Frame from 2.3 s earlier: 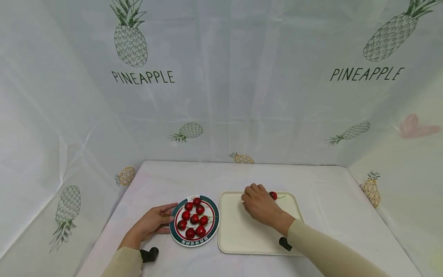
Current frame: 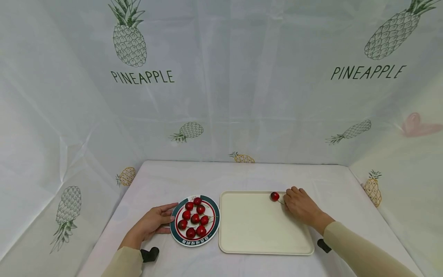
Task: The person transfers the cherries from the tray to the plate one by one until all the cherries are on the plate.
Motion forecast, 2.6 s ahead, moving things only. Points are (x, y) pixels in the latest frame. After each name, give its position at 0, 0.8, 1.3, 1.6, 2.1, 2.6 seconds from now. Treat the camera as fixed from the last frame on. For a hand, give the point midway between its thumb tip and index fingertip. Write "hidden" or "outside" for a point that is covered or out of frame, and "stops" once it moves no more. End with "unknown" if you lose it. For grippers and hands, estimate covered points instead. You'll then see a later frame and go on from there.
red cherry with stem: (275, 196) (247, 196) (213, 202) (208, 207) stops
right hand: (291, 207) (265, 203) (230, 213) (220, 221) (219, 222) (217, 221)

